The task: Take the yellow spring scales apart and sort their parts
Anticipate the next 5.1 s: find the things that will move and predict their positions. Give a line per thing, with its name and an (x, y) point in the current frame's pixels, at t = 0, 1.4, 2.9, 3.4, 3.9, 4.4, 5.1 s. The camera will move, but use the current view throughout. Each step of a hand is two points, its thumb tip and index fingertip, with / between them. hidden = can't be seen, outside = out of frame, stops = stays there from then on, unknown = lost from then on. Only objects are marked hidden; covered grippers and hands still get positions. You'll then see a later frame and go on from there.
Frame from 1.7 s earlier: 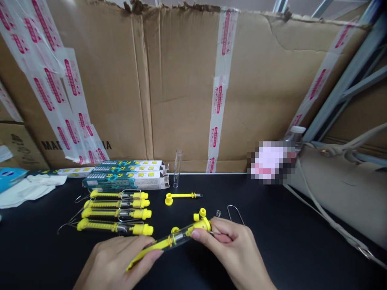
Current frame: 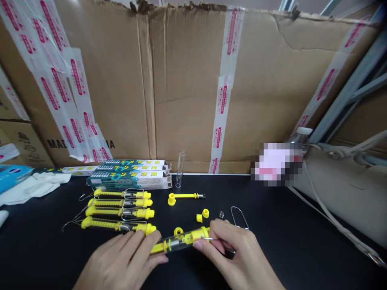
yellow spring scale rod with spring: (161, 247) (160, 241) (158, 249) (151, 236) (148, 233) stops
clear plastic scale tube: (182, 241) (181, 232) (183, 241) (175, 223) (171, 219) (171, 220) (173, 222)
wire loop handle: (212, 239) (237, 211) (236, 219) stops
yellow flanged top cap: (200, 235) (195, 227) (201, 235) (211, 220) (217, 212) (219, 214) (219, 207)
yellow slotted flat piece: (189, 238) (183, 231) (189, 239) (185, 218) (182, 212) (182, 214) (184, 217)
left hand: (163, 258)/(161, 237) (159, 245)/(156, 243) (160, 252)/(159, 242) (154, 241)/(153, 239) stops
right hand: (197, 232)/(224, 255) (236, 208)/(240, 221) (197, 238)/(192, 231) (208, 223)/(203, 213) (218, 212)/(207, 205) (222, 215)/(209, 204) (219, 207)/(214, 197)

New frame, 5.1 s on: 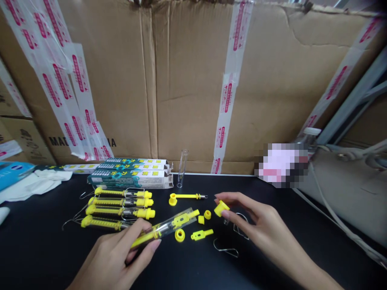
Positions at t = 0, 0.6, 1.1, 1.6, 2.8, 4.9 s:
yellow spring scale rod with spring: (148, 237) (149, 263) outside outside hidden hidden
yellow flanged top cap: (222, 209) (193, 241) (183, 255) (183, 256) (199, 239) (223, 251)
right hand: (221, 209)/(217, 198) (194, 244)/(192, 229) (184, 267)/(184, 243) (185, 269)/(185, 245) (195, 247)/(189, 237) (192, 257)/(189, 256)

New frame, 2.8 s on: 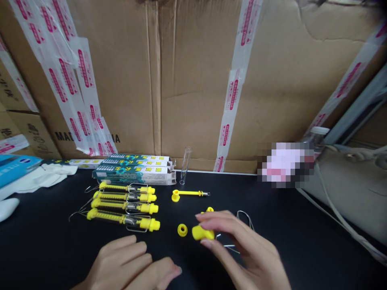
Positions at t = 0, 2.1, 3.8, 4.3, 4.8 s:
yellow flanged top cap: (203, 234) (226, 247) (229, 200) (187, 201) (179, 196)
small metal coil spring: hidden (193, 253) (228, 219) stops
right hand: (198, 241)/(193, 232) (195, 250)/(192, 250) (226, 204)/(224, 188) (193, 202)/(184, 200) (196, 193)/(184, 182)

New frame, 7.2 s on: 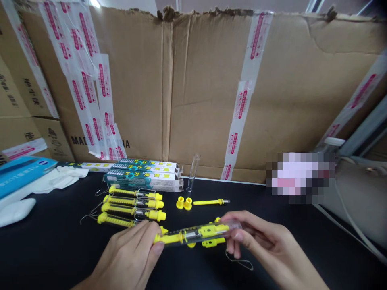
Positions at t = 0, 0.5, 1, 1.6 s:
yellow spring scale rod with spring: (173, 238) (167, 235) (164, 224) (167, 227)
clear plastic scale tube: (210, 231) (214, 225) (236, 176) (206, 175)
yellow slotted flat piece: (213, 230) (211, 227) (197, 236) (189, 223)
left hand: (157, 236)/(161, 248) (153, 224)/(143, 256) (151, 216)/(146, 247) (152, 218)/(149, 247)
right hand: (228, 224)/(220, 224) (241, 220)/(236, 210) (257, 165)/(255, 157) (205, 175)/(207, 173)

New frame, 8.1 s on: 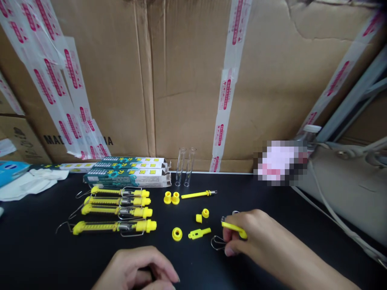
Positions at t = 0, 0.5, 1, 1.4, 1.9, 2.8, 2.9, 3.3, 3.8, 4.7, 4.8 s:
yellow slotted flat piece: (234, 229) (231, 230) (225, 223) (204, 215) (202, 213) (204, 212) (204, 210) (214, 203) (205, 212) (184, 211) (188, 210)
yellow ring cap: (177, 234) (177, 234) (177, 234) (177, 236) (170, 232) (171, 230) (172, 231) (172, 231) (171, 230) (167, 227) (167, 228)
small yellow nut: (199, 218) (199, 218) (199, 218) (197, 219) (195, 217) (192, 219) (190, 218) (186, 224) (186, 224) (168, 216) (168, 217)
small yellow nut: (205, 213) (205, 213) (205, 213) hidden hidden hidden hidden (204, 213) (192, 221) (175, 215) (175, 216)
right hand: (235, 246)/(228, 249) (232, 247)/(230, 248) (215, 223)/(205, 221) (200, 219)/(201, 226) (199, 218)/(193, 220) (196, 218)/(189, 220) (195, 218)/(187, 220) (205, 214)/(198, 207) (197, 223)/(192, 222) (177, 218)/(173, 213) (179, 219)/(172, 205)

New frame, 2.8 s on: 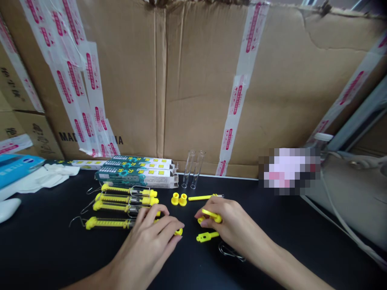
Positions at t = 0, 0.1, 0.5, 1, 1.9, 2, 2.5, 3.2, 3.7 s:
yellow slotted flat piece: (212, 215) (212, 213) (222, 206) (213, 215) (191, 212) (196, 212) (224, 226) (213, 232) (189, 256)
yellow slotted flat piece: (207, 237) (207, 237) (207, 237) (207, 237) (207, 237) (207, 237) (207, 239) (193, 235) hidden
small yellow nut: (201, 221) (199, 220) (195, 225) (195, 225) (177, 217) stops
small yellow nut: hidden hidden (212, 216) (200, 223) (184, 216) stops
left hand: (178, 232)/(186, 228) (178, 231)/(188, 228) (179, 232)/(189, 228) (176, 231)/(185, 227) (168, 227)/(180, 219) (167, 227)/(178, 218) (170, 230)/(181, 232) (169, 228)/(182, 229) (194, 265)/(190, 249)
right hand: (203, 220)/(197, 222) (202, 220)/(195, 221) (212, 217)/(205, 209) (205, 226)/(200, 224) (185, 220)/(181, 214) (187, 220)/(180, 206) (218, 231)/(207, 231) (206, 235)/(203, 240) (211, 260)/(178, 224)

